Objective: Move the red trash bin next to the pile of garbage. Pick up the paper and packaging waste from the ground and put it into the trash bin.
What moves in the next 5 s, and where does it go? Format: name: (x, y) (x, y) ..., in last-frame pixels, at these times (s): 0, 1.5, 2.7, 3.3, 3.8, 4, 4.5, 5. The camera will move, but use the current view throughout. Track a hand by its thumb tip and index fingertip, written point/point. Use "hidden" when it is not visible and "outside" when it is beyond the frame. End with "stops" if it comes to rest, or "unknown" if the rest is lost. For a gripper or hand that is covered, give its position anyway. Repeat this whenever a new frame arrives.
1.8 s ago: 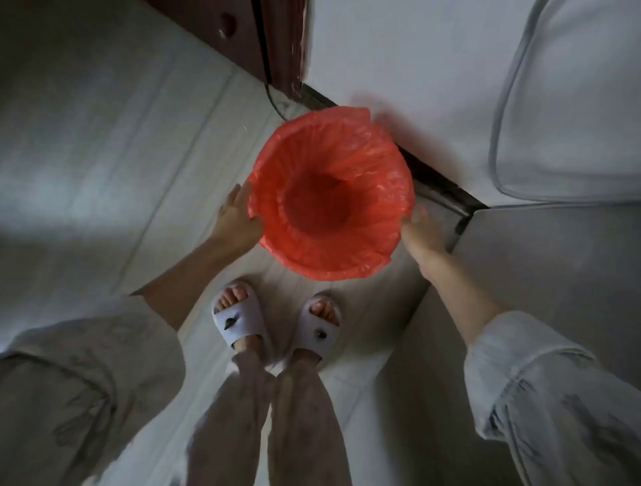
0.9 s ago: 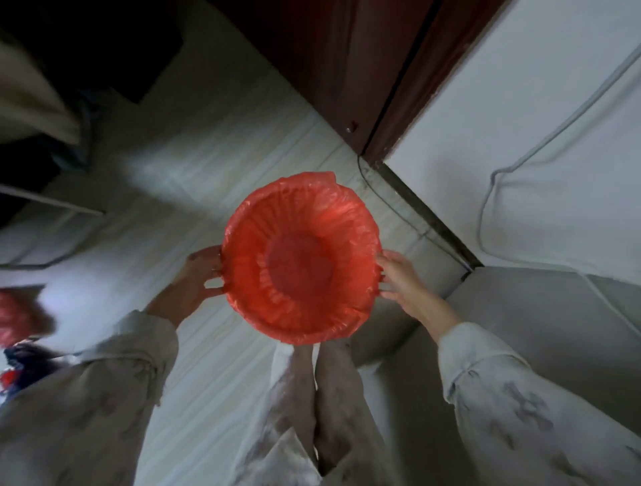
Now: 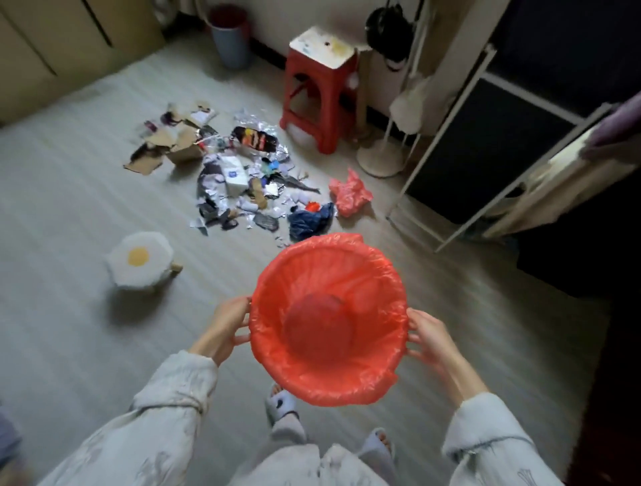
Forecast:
trash bin with red liner: (329, 319) (146, 126) (154, 165) stops
white paper tags: hidden hidden (219, 208) (219, 208) (219, 208) (219, 208) (224, 218) (228, 222)
left hand: (259, 302)/(269, 300) (84, 84)/(84, 82) (113, 143)/(119, 143) (139, 137)/(144, 139) (195, 192)/(201, 193) (206, 212)/(215, 208) (197, 225)/(212, 212) (197, 220)/(206, 217)
right hand: (404, 309)/(396, 311) (157, 86)/(157, 92) (161, 131)/(166, 137) (175, 137)/(175, 142) (217, 196)/(222, 198) (221, 209)/(228, 204) (226, 223)/(229, 218) (231, 233)/(231, 226)

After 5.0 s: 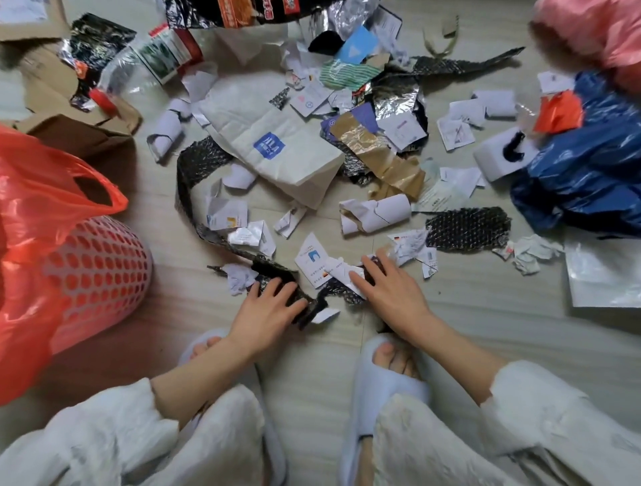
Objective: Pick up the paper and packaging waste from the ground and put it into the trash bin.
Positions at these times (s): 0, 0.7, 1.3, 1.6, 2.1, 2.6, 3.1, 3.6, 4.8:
short black bubble wrap strip: (306, 301) (77, 168) outside outside outside hidden hidden hidden hidden
white paper tags: (348, 278) (122, 86) outside hidden hidden hidden hidden hidden hidden
black plastic scrap: (272, 273) (232, 329) (232, 329) (232, 329) (279, 291) (314, 289) (318, 284) (318, 285) outside
bunch of white paper scraps: (413, 248) (413, 248) (413, 248) (413, 248) (396, 250) (398, 270) (399, 266) (399, 258) outside
black bubble wrap patch: (468, 229) (468, 229) (468, 229) (468, 229) (468, 229) (468, 229) (468, 229) (467, 247) outside
left hand: (276, 330)/(293, 309) (17, 227)/outside outside outside (279, 296)/(302, 263) (297, 301)/(335, 272) (294, 290)/(321, 272) (295, 281)/(309, 275) outside
right hand: (388, 310)/(369, 288) (210, 111)/(180, 90) outside (124, 280)/(130, 172) (387, 297)/(375, 243) (414, 328)/(399, 301) (410, 289)/(404, 294) (420, 267)/(417, 258) outside

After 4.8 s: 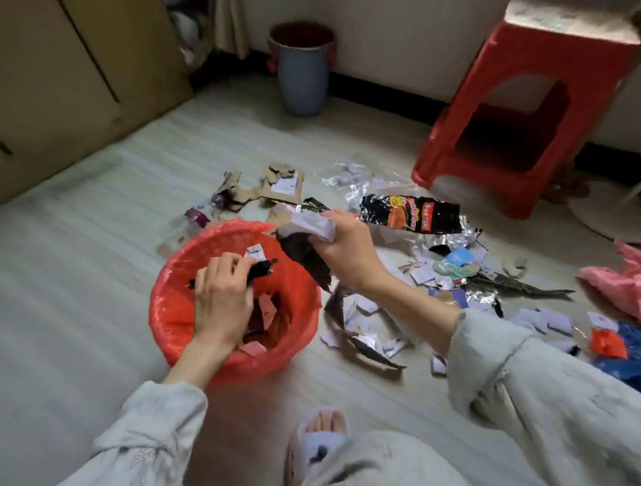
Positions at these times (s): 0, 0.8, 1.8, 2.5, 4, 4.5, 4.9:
black plastic scrap: (255, 269) (238, 312) hidden hidden hidden hidden hidden
torn white paper pieces: (369, 336) (369, 336) (369, 336) (356, 362) (347, 363) (278, 287) (246, 328)
rolled white paper: (440, 365) (440, 365) (457, 366) (416, 378) (423, 353) (325, 251) hidden
left hand: (244, 287)/(251, 262) (316, 306)/(325, 288) (348, 373)/(351, 359) (379, 376)/(384, 333) (356, 341)/(376, 325) (291, 266)/(295, 254) (232, 319)/(242, 279)
right hand: (320, 235)/(319, 239) (366, 304)/(356, 275) (432, 367)/(433, 343) (427, 392)/(422, 366) (434, 348)/(426, 349) (350, 258)/(341, 252) (300, 287)/(293, 255)

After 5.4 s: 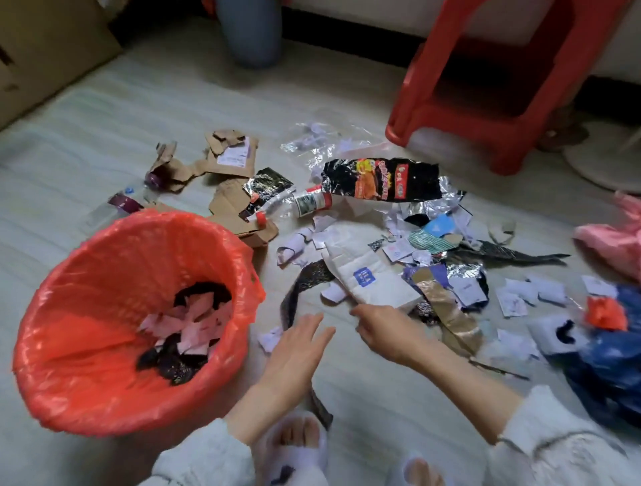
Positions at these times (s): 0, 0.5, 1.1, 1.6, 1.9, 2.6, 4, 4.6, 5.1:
long black bubble wrap strip: (292, 306) (328, 337) (328, 361) (331, 355) (322, 373) (324, 381) (175, 272) (155, 309) (155, 309)
small folded white paper: (334, 293) (334, 293) (334, 293) (352, 312) (361, 327) (426, 336) (170, 254) hidden hidden
brown tape strip: (446, 311) (446, 311) (446, 311) (446, 311) (446, 311) (435, 294) hidden hidden hidden
left hand: (295, 373)/(324, 337) (320, 345)/(323, 344) (325, 369)/(331, 355) (311, 361)/(327, 326) (308, 367)/(309, 365) (312, 369)/(311, 364) (82, 340)/(93, 305) (223, 317)/(234, 274) (463, 346)/(475, 319)
right hand: (357, 320)/(349, 306) (357, 339)/(356, 326) (362, 356)/(359, 354) (368, 325)/(357, 307) (379, 351)/(373, 336) (438, 344)/(435, 333) (176, 259)/(155, 238) (298, 332)/(296, 290) (597, 360)/(585, 321)

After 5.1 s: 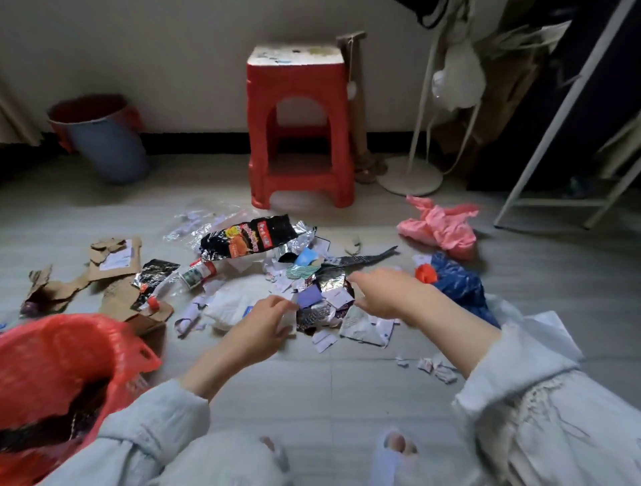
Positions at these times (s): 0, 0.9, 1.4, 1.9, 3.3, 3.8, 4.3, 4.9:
pale printed label: (361, 327) (357, 344) (356, 317) (152, 289) hidden hidden hidden hidden
black foil scrap: (314, 318) (321, 345) (319, 325) (120, 297) hidden hidden hidden hidden
white paper slip: (385, 329) (385, 329) (385, 329) (385, 329) (385, 329) (385, 350) (363, 352) (363, 367)
crumpled white paper: (438, 369) (438, 369) (438, 369) (438, 369) (438, 369) (423, 366) (405, 368) (399, 368)
left hand: (292, 322)/(298, 302) (311, 378)/(329, 348) (304, 334)/(317, 310) (109, 331)/(99, 312) (348, 334)/(354, 321) (376, 375)/(397, 359) (359, 375)/(359, 353) (341, 381)/(348, 370)
right hand: (354, 295)/(351, 277) (380, 373)/(373, 357) (368, 319)/(362, 319) (180, 287)/(178, 293) (422, 347)/(424, 337) (414, 380)/(417, 371) (413, 379)/(407, 372) (407, 384)/(399, 364)

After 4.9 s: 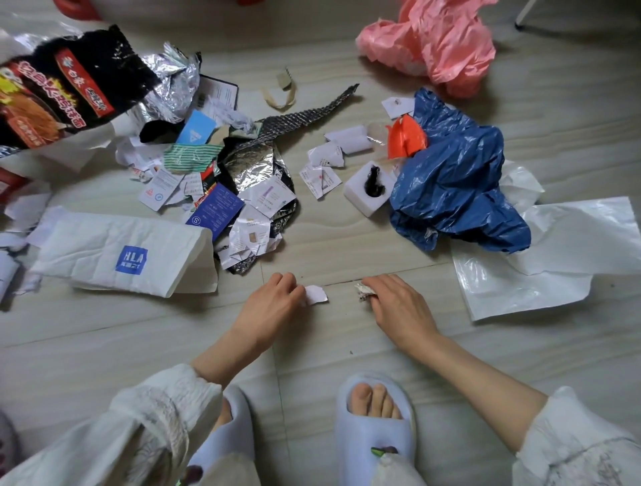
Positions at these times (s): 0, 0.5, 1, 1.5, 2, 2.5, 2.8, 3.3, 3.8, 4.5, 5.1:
white paper slip: (314, 295) (291, 299) (72, 471) outside hidden hidden hidden hidden hidden hidden hidden
crumpled white paper: (365, 291) (331, 282) (77, 454) hidden hidden hidden hidden hidden hidden hidden hidden
blue plastic bag: (454, 180) (454, 180) (454, 180) (454, 180) (454, 180) (459, 174) (454, 188) (367, 294) (361, 311) (331, 323) (343, 309)
left hand: (284, 320)/(293, 308) (262, 313)/(263, 306) outside outside outside (314, 229)/(325, 209) (314, 238)/(325, 214) (336, 334)/(352, 255) (309, 335)/(336, 311) (298, 321)/(307, 317) (298, 285)/(347, 244)
right hand: (376, 312)/(365, 290) (345, 297)/(331, 285) unknown

